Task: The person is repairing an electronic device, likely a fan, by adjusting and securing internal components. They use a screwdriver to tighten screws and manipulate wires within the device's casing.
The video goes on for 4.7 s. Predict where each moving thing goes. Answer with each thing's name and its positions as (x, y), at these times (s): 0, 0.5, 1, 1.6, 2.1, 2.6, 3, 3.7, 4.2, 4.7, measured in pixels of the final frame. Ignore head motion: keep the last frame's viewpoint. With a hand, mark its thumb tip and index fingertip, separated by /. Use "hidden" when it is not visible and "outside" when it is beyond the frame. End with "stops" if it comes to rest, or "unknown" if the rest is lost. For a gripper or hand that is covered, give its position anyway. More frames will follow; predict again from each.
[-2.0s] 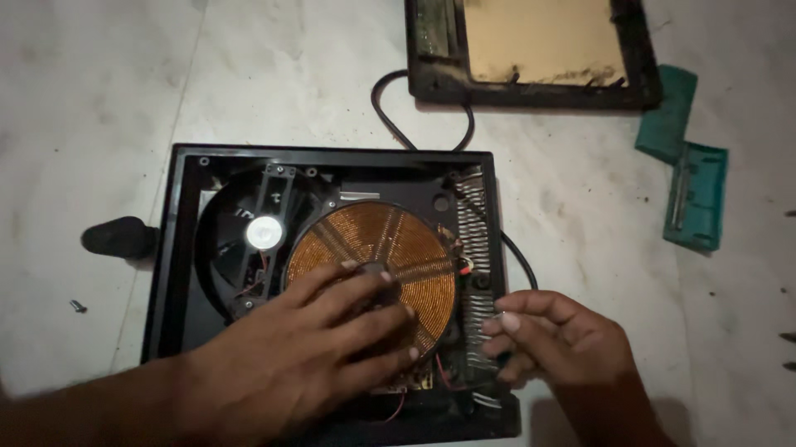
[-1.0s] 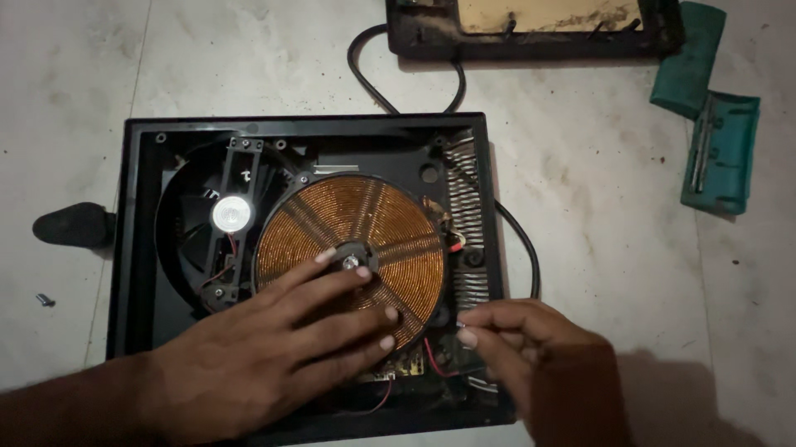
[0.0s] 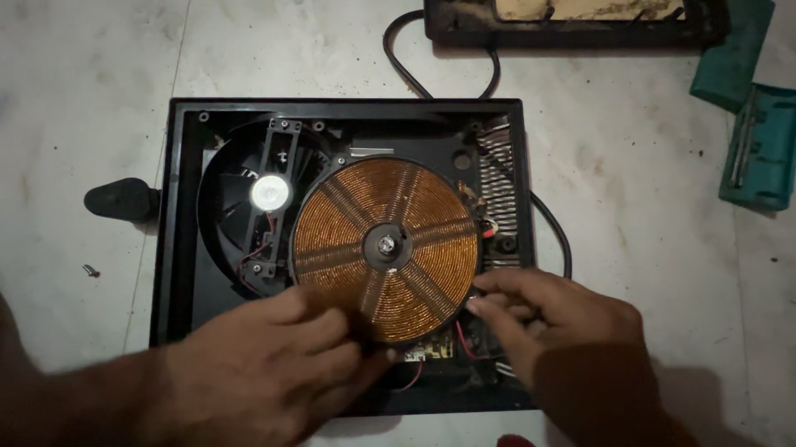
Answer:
small silver screw: (478, 294) (477, 299) (481, 298) (471, 297) (466, 301) (462, 295) (467, 297) (466, 294) (465, 290) (464, 285)
left hand: (335, 411)/(376, 368) (322, 419)/(371, 342) (309, 395)/(373, 346) (319, 364)/(390, 344) (343, 300)/(393, 256) (337, 307)/(380, 258) (331, 279)/(351, 246) (284, 284)/(349, 302) (80, 371)/(213, 364) (131, 357)/(256, 373)
right hand: (478, 305)/(485, 281) (481, 317)/(498, 298) (495, 316)/(504, 293) (481, 307)/(483, 292) (477, 318)/(475, 294) (479, 320)/(475, 293) (478, 318)/(481, 295) (477, 314)/(476, 290) (476, 310)/(471, 292) (474, 311)/(484, 283)

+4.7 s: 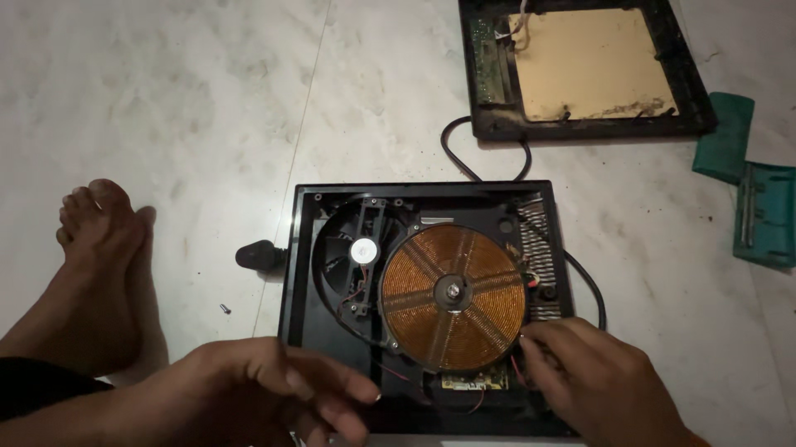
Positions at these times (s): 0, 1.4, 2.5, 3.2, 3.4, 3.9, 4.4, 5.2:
green-handled screwdriver: hidden hidden outside (665, 337) (631, 339) (609, 339) (602, 335) (598, 340)
left hand: (293, 377)/(365, 401) outside outside (538, 354)/(561, 334) (553, 367)/(564, 339) (548, 351)/(566, 333) (551, 356)/(558, 334) (547, 348)/(560, 332)
right hand: (532, 361)/(539, 335) (539, 354)/(551, 358) (624, 435)/(596, 410) (769, 324)/(746, 275) (708, 334)/(703, 289) (665, 335)/(676, 299) (660, 337)/(667, 298) (631, 339)/(668, 307)

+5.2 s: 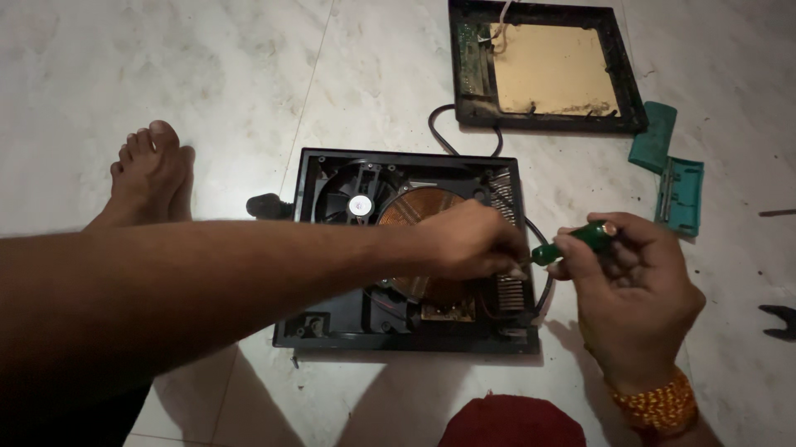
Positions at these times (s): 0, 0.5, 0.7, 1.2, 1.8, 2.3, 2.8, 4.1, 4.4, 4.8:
green-handled screwdriver: (551, 252) (538, 259) (524, 260) (523, 260) (520, 250) (520, 254) (521, 252) (523, 255) (524, 249) (521, 247)
left hand: (514, 269)/(523, 262) (509, 276)/(525, 270) (497, 276)/(512, 272) (502, 274)/(511, 264) (498, 275)/(504, 267) (499, 276)/(509, 272) (494, 275)/(500, 264) (500, 276)/(517, 273) (506, 276)/(508, 269) (501, 278)/(500, 277)
right hand: (572, 234)/(595, 213) (543, 249)/(574, 219) (537, 270)/(536, 229) (529, 243)/(548, 211) (544, 246)/(540, 209) (526, 249)/(544, 218) (513, 252)/(538, 221) (517, 269)/(505, 223) (510, 258)/(524, 205) (521, 264)/(532, 222)

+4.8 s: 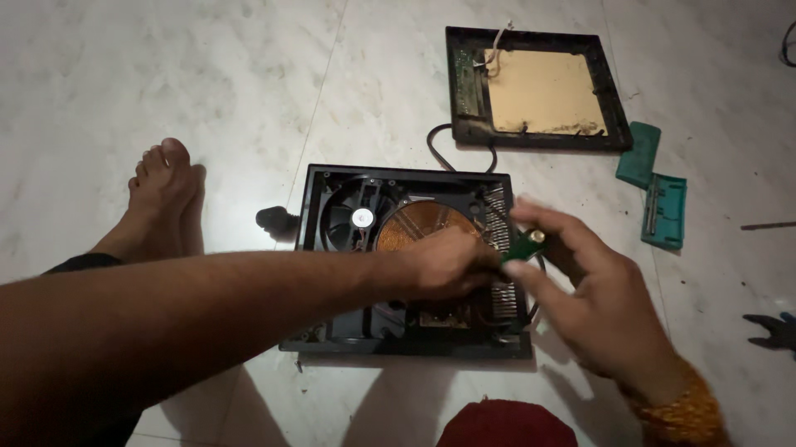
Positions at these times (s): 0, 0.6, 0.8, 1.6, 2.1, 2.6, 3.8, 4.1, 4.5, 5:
left hand: (496, 282)/(495, 282) (487, 280)/(487, 281) (497, 280)/(496, 275) (497, 283)/(504, 276) (486, 282)/(502, 275) (499, 285)/(509, 279) (498, 288)/(501, 273) (496, 286)/(501, 279) (485, 278)/(499, 264) (491, 287)/(495, 275)
right hand: (509, 265)/(520, 227) (499, 265)/(534, 239) (505, 279)/(511, 217) (508, 258)/(518, 228) (524, 261)/(516, 223) (512, 267)/(503, 230) (507, 266)/(518, 240) (506, 269)/(511, 217) (497, 238)/(529, 217) (500, 270)/(502, 239)

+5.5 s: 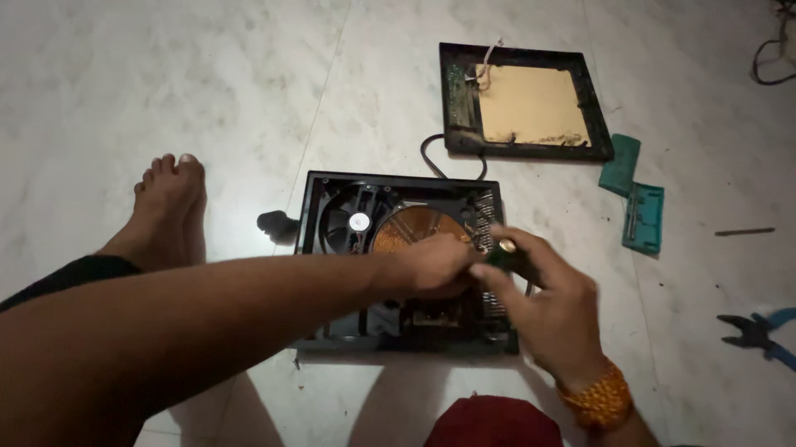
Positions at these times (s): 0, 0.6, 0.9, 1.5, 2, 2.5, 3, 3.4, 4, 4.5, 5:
green-handled screwdriver: (495, 258) (499, 248) (500, 248) (501, 247) (497, 249) (495, 249) (460, 389) hidden hidden hidden hidden
left hand: (474, 281)/(475, 278) (480, 281)/(487, 272) (472, 273)/(482, 268) (475, 274)/(490, 265) (478, 274)/(480, 271) (470, 274)/(480, 263) (407, 413)/(420, 414) (186, 149)/(150, 143) (463, 281)/(520, 333) (469, 290)/(465, 324) (489, 270)/(493, 228)
right hand: (480, 267)/(494, 227) (491, 252)/(515, 226) (500, 246)/(518, 221) (495, 245)/(509, 211) (499, 250)/(499, 224) (495, 241)/(507, 221) (478, 374)/(470, 370) (429, 405)/(442, 407) (454, 324)/(455, 309) (477, 304)/(488, 283) (530, 250)/(466, 242)

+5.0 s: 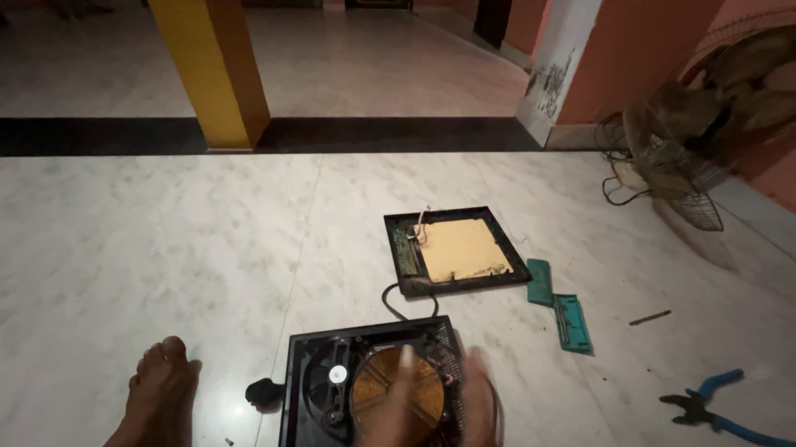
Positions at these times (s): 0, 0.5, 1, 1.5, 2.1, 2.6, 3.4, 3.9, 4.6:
black induction cooktop base with copper coil: (377, 404) (377, 404) (377, 404) (380, 414) (366, 416) (347, 396) (333, 404) stops
black cooktop cover with tan panel: (453, 250) (453, 250) (453, 250) (453, 250) (453, 250) (453, 250) (486, 255) (490, 252) (519, 366)
left hand: (449, 416)/(446, 371) (399, 422)/(396, 399) outside/(314, 435) (281, 445)/(261, 435) outside outside/(247, 446) (213, 414)/(181, 392) (408, 343)/(379, 344) (507, 381)/(533, 399)
right hand: (489, 381)/(433, 384) (511, 371)/(456, 374) (554, 376)/(542, 382) (513, 412)/(501, 415) (474, 430)/(474, 434) (456, 393)/(457, 399) (494, 281)/(489, 292) (518, 277)/(508, 279) outside

